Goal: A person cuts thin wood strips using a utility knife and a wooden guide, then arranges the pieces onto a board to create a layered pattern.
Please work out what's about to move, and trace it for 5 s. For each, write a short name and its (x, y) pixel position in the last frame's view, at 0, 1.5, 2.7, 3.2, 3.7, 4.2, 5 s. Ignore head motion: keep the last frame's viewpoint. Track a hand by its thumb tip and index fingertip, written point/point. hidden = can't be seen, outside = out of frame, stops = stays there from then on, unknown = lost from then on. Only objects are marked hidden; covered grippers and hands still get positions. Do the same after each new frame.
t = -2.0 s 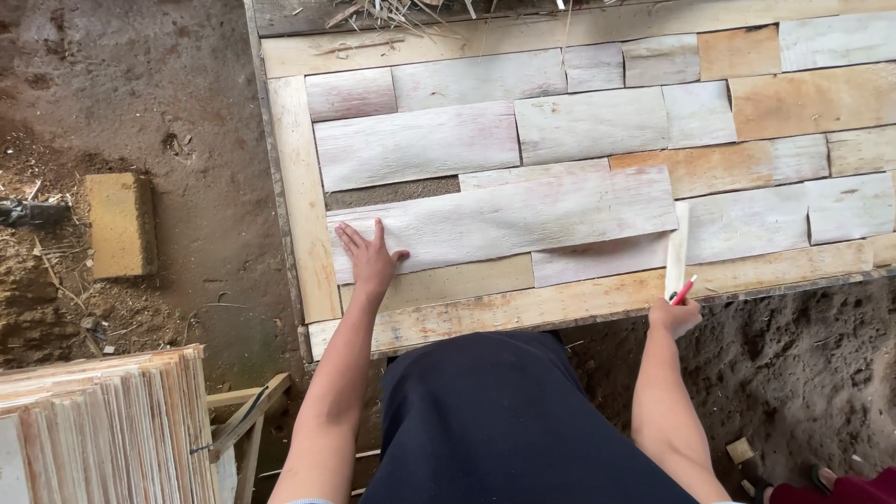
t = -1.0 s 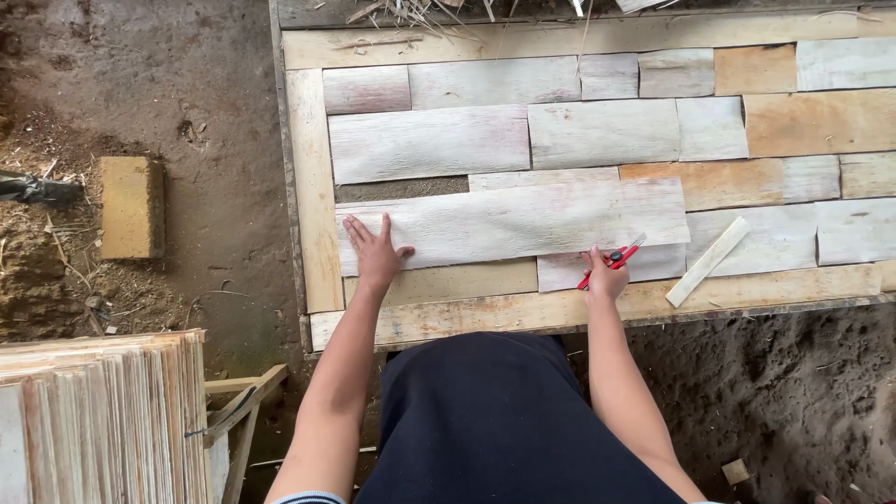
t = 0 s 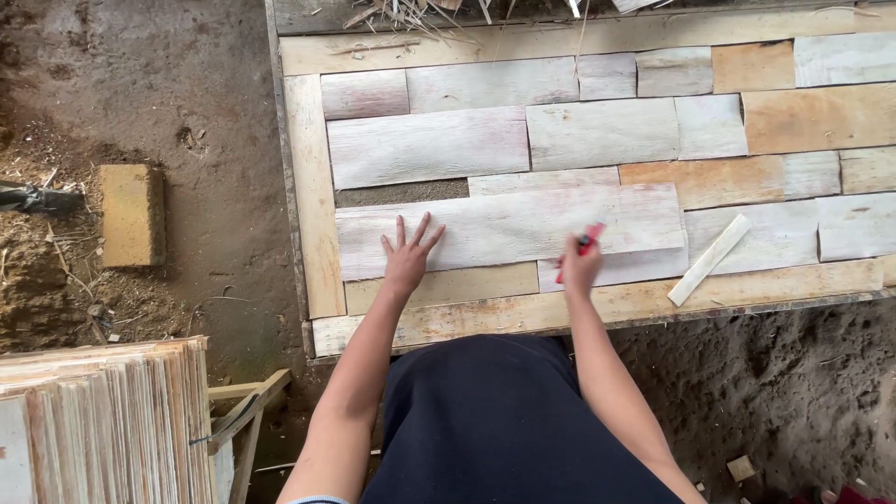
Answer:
red utility knife: (584, 245) (605, 263) (613, 254) (609, 251) (481, 216) (474, 219) (475, 226)
left hand: (415, 258)/(443, 228) (445, 264)/(447, 218) stops
right hand: (572, 234)/(574, 241) (582, 254)/(594, 263) (590, 245)/(600, 250) (589, 247)/(600, 250) (477, 220)/(485, 219) (471, 225)/(481, 224) (471, 231)/(481, 231)

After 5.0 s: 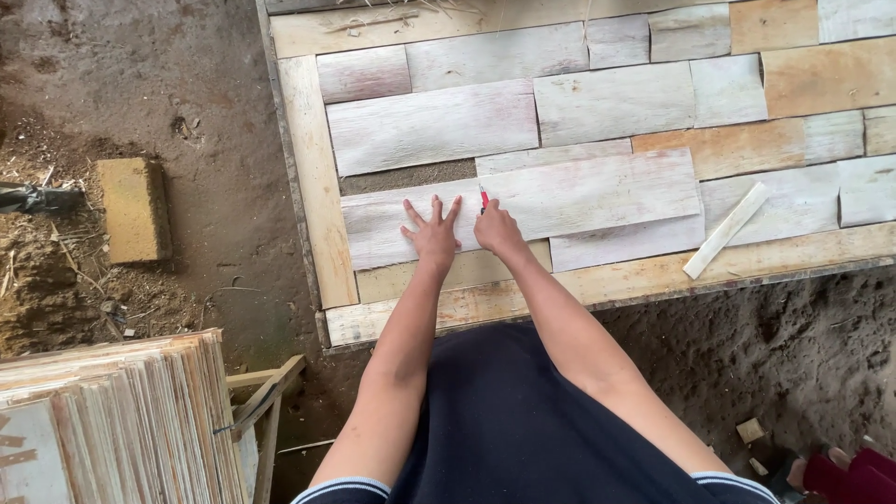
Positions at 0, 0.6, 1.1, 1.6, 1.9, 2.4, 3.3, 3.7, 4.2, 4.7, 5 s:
red utility knife: (486, 206) (492, 238) (669, 258) (724, 269) (723, 261) (713, 253) (507, 213) (472, 231) (459, 245) (453, 247) (461, 245)
narrow wooden guide stick: (727, 231) (727, 231) (727, 231) (736, 231) (736, 230) (762, 221) (490, 166) (444, 203) (421, 222) (420, 222) (417, 229)
long whitish wood veneer strip: (521, 206) (521, 206) (521, 206) (521, 206) (524, 208) (503, 225) (472, 210) (472, 207) (469, 207) stops
left hand: (459, 244)/(458, 199) (458, 244)/(459, 199) (458, 248)/(448, 182) (444, 194)/(442, 189) (445, 183)/(443, 183) (403, 201)/(405, 199) (396, 197)/(399, 195) (417, 238)/(419, 226) (406, 247)/(413, 218) (409, 231)/(406, 207) (422, 235)/(407, 208)
right hand: (482, 211)/(492, 211) (482, 249)/(494, 248) (659, 253)/(657, 258) (691, 260)/(717, 271) (691, 258)/(714, 267) (704, 242)/(708, 246) (483, 230)/(498, 220) (457, 253)/(471, 243) (441, 260)/(453, 253) stops

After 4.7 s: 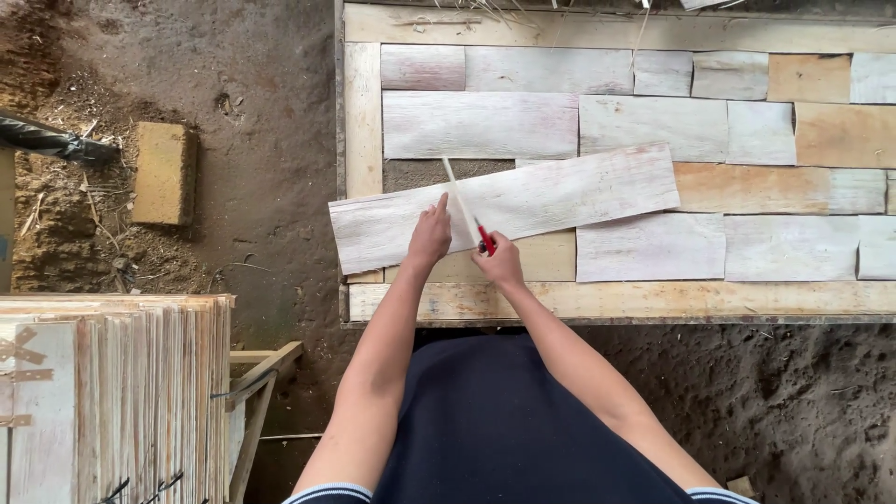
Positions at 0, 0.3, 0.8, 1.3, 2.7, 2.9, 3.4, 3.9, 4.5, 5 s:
narrow wooden guide stick: (461, 207) (455, 215) (457, 216) (457, 216) (456, 226) stops
left hand: (445, 218)/(445, 195) (457, 224)/(445, 197) (464, 235)/(451, 202) stops

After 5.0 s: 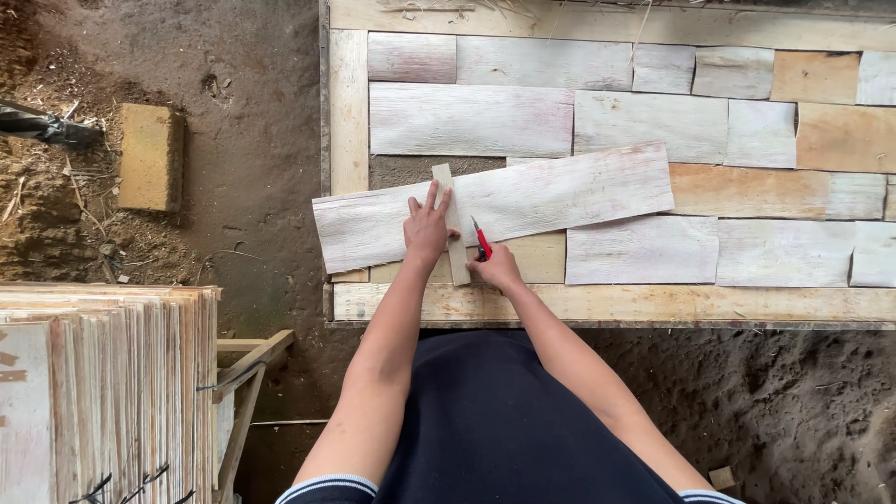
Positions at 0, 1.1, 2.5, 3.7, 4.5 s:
red utility knife: (483, 245) (472, 211) (468, 249) (464, 198) (465, 221)
right hand: (465, 265)/(472, 259) (463, 222)/(474, 223) (459, 261)/(470, 265) (456, 205)/(466, 206) (457, 228)/(467, 229)

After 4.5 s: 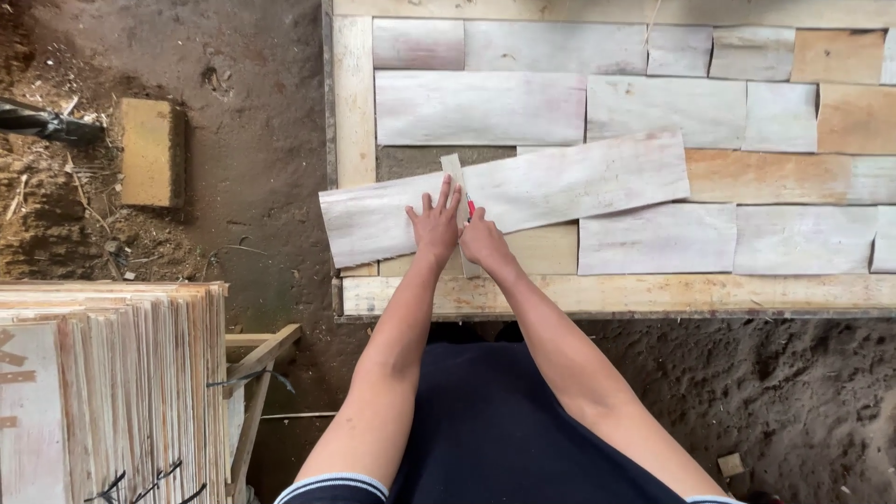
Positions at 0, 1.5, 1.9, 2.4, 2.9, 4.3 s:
red utility knife: (473, 214) (475, 189) (469, 188) (472, 210) (483, 254) (468, 188)
right hand: (466, 222)/(475, 222) (470, 197)/(481, 195) (463, 196)/(473, 195) (465, 220)/(476, 219) (476, 265)/(484, 265) (460, 192)/(473, 196)

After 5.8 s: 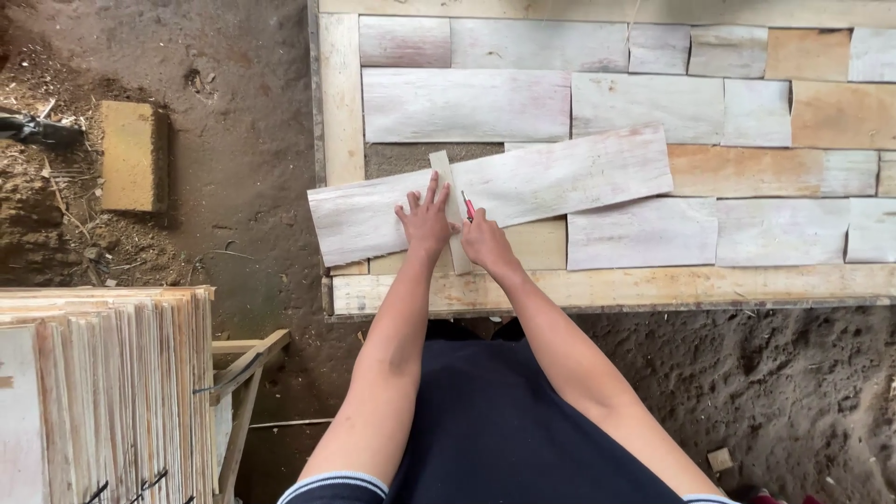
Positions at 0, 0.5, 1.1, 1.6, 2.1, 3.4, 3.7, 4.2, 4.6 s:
red utility knife: (470, 211) (458, 183) (460, 185) (464, 215) (473, 255) (482, 227) (552, 229) (683, 247) (635, 230)
narrow wooden guide stick: (451, 211) (451, 211) (451, 211) (451, 211) (451, 211) (452, 209) (555, 178) (695, 215) (696, 210)
left hand: (458, 231)/(446, 187) (450, 230)/(448, 189) (450, 229)/(450, 190) (457, 223)/(448, 190) (459, 229)/(447, 187) (460, 225)/(437, 178) (447, 186)/(433, 165) (452, 175)/(440, 179) (447, 170)/(434, 181)
right hand: (465, 223)/(474, 226) (451, 189)/(462, 193) (450, 190)/(463, 194) (457, 221)/(469, 223) (466, 262)/(476, 265) (460, 253)/(481, 243) (537, 224)/(545, 225) (671, 237)/(673, 250) (633, 230)/(657, 232)

